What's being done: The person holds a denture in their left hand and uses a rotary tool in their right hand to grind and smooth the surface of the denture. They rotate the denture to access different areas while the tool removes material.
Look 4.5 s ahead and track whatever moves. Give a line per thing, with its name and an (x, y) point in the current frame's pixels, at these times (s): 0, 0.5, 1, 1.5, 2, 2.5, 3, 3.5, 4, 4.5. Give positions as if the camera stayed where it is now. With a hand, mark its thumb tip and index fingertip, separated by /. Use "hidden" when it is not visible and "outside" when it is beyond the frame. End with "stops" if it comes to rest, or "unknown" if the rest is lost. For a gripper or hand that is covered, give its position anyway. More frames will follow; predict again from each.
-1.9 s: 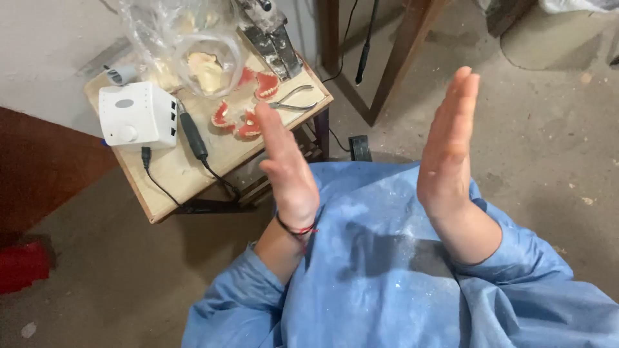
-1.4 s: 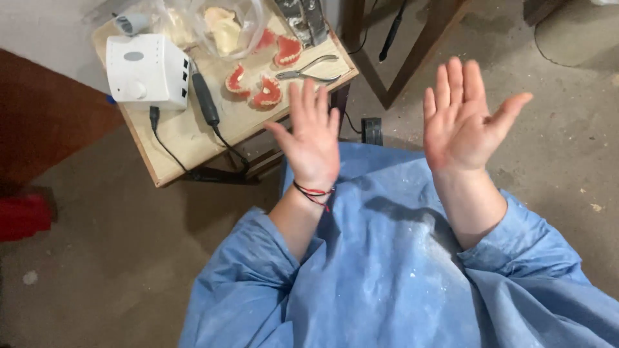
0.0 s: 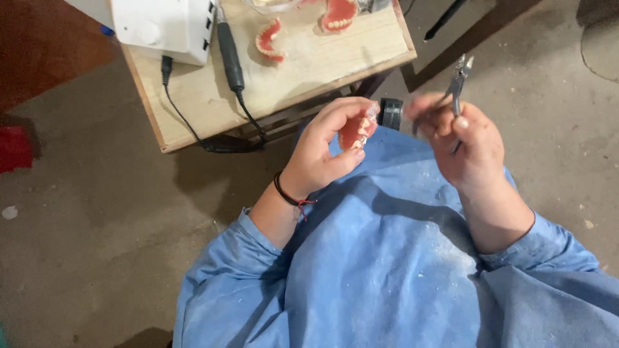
pink upper denture with rough edges: (358, 130) (388, 168) (386, 176) (382, 168) (385, 168) (381, 161) (382, 164) (385, 148) (382, 155) (385, 162)
metal pliers: (454, 95) (433, 177) (435, 183) (430, 174) (430, 165) (422, 184) (419, 188) (422, 171) (425, 181) (425, 184)
left hand: (365, 153)/(372, 107) (389, 189)/(411, 142) (377, 188)/(413, 147) (390, 194)/(406, 149) (394, 192)/(406, 142) (389, 185)/(394, 134) (384, 178)/(402, 135) (365, 151)/(384, 117) (391, 178)/(399, 127) (391, 185)/(402, 131)
right hand: (457, 121)/(444, 132) (432, 190)/(404, 181) (448, 193)/(415, 195) (437, 182)/(413, 187) (436, 168)/(421, 170) (427, 190)/(396, 188) (434, 200)/(398, 201) (449, 193)/(415, 186) (445, 198)/(399, 184) (445, 198)/(414, 202)

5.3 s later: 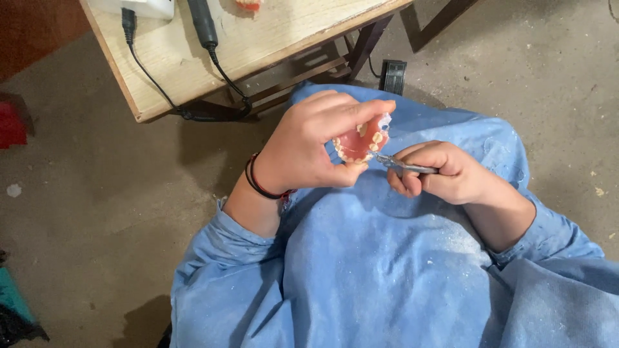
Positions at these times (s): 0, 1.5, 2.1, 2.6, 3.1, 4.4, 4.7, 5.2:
pink upper denture with rough edges: (362, 139) (369, 108) (428, 122) (403, 122) (381, 182) (412, 237) (400, 211) (370, 163)
metal pliers: (399, 165) outside stops
black rotary tool with white bit: hidden outside outside outside hidden (538, 240) (521, 161) (492, 101)
left hand: (359, 151)/(391, 109) (376, 99)/(370, 69) (431, 125)/(445, 107) (411, 123)/(406, 110) (376, 181)/(381, 172) (424, 236)/(403, 250) (375, 189)/(399, 204) (372, 166)/(369, 148)
right hand: (408, 176)/(419, 192) (380, 126)/(391, 129) (434, 134)/(436, 109) (442, 109)/(435, 101) (471, 20)/(476, 19) (500, 184)/(506, 190) (481, 139)/(506, 121) (482, 88)/(483, 66)

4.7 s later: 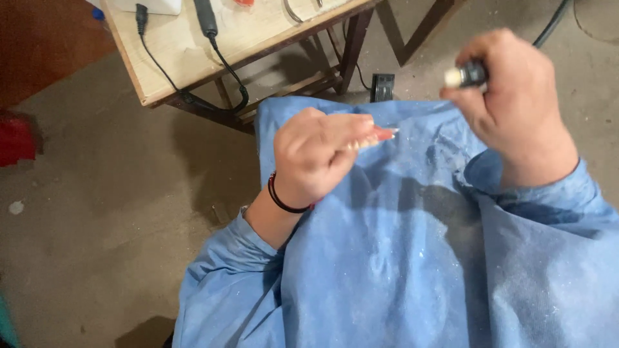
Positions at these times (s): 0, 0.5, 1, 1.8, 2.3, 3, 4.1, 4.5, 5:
pink upper denture with rough edges: (372, 138) (344, 101) (354, 76) (386, 57) (395, 50) (397, 43) stops
black rotary tool with white bit: (473, 74) (439, 21) (438, 21) outside (436, 8) (432, 13) (429, 20) stops
left hand: (351, 126)/(369, 122) (347, 106)/(342, 84) (356, 82)/(349, 57) (384, 61)/(380, 30) (396, 51)/(397, 20) (401, 37)/(405, 9) (398, 32)/(401, 6) (397, 30)/(399, 4) (405, 33)/(408, 6)
right hand: (445, 81)/(465, 64) (440, 35)/(437, 12) (417, 43)/(428, 24) (437, 41)/(444, 23) (422, 52)/(421, 56) (413, 47)/(411, 60) (416, 40)/(416, 50) (415, 40)/(415, 49) (413, 44)/(418, 44)

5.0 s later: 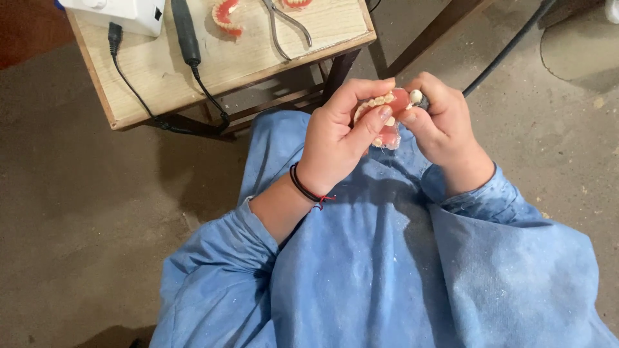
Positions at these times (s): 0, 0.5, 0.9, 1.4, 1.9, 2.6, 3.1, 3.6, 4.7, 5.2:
pink upper denture with rough edges: (386, 114) (389, 116) (388, 118) (388, 116) (391, 126) (390, 124) (389, 119) (387, 117) (388, 111) (385, 110)
black rotary tool with white bit: (421, 100) (419, 102) (418, 104) (423, 104) (425, 109) (422, 112) (417, 112) (414, 116) (417, 117) (412, 119)
left hand: (396, 108)/(401, 84) (389, 116)/(398, 92) (392, 118)/(400, 92) (390, 115)/(395, 88) (396, 120)/(396, 100) (392, 112)/(389, 103) (388, 107)/(387, 97) (386, 105)/(385, 95) (383, 107)/(385, 87) (380, 104)/(382, 85)
right hand: (402, 108)/(405, 104) (392, 119)/(386, 123) (397, 123)/(399, 122) (411, 116)/(406, 108) (405, 139)/(406, 106) (404, 123)/(408, 110) (404, 117)/(404, 112) (401, 118)/(404, 118) (396, 127)/(404, 132) (395, 126)/(401, 137)

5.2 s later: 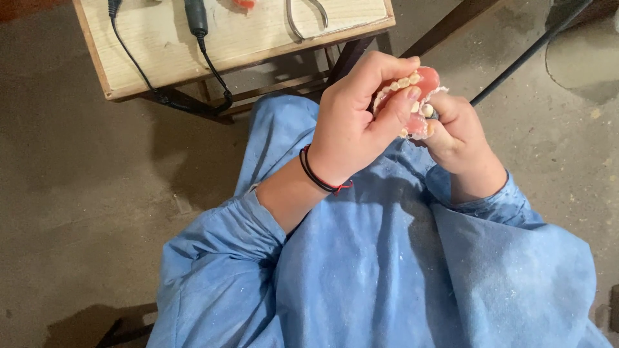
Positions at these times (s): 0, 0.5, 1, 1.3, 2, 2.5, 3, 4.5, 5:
pink upper denture with rough edges: (411, 98) (409, 100) (402, 99) (400, 98) (422, 107) (416, 103) (412, 100) (412, 95) (411, 93)
black rotary tool with white bit: (430, 112) (428, 114) (435, 101) (419, 111) (447, 113) (440, 111) (433, 113) (438, 115) (442, 121)
left hand: (406, 91)/(411, 71) (411, 90)/(414, 75) (403, 90)/(409, 84) (401, 90)/(406, 81) (418, 101)/(423, 74) (412, 95)/(416, 71) (407, 95)/(411, 69) (402, 90)/(406, 59) (402, 91)/(402, 59)
right hand: (413, 118)/(416, 130) (412, 121)/(413, 124) (406, 123)/(426, 104) (400, 124)/(399, 113) (453, 132)/(428, 131) (445, 129)/(425, 132) (438, 126)/(423, 133) (425, 128)/(420, 123) (424, 144)/(426, 124)

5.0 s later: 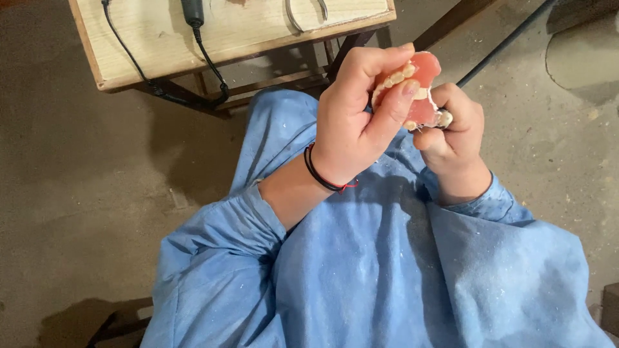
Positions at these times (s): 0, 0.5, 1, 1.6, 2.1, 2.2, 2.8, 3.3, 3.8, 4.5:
left hand: (403, 86)/(404, 53) (401, 81)/(401, 54) (402, 85)/(406, 55) (402, 86)/(404, 56) (402, 89)/(403, 58) (403, 89)/(404, 60) (404, 89)/(405, 58) (403, 86)/(404, 56) (401, 87)/(406, 62) (407, 93)/(412, 67)
right hand: (424, 142)/(426, 121) (421, 132)/(420, 119) (420, 131)/(425, 121) (414, 133)/(422, 121) (408, 125)/(419, 125) (407, 123)/(420, 129) (413, 129)/(423, 126) (414, 131)/(421, 125) (408, 131)/(423, 122) (402, 125)/(418, 124)

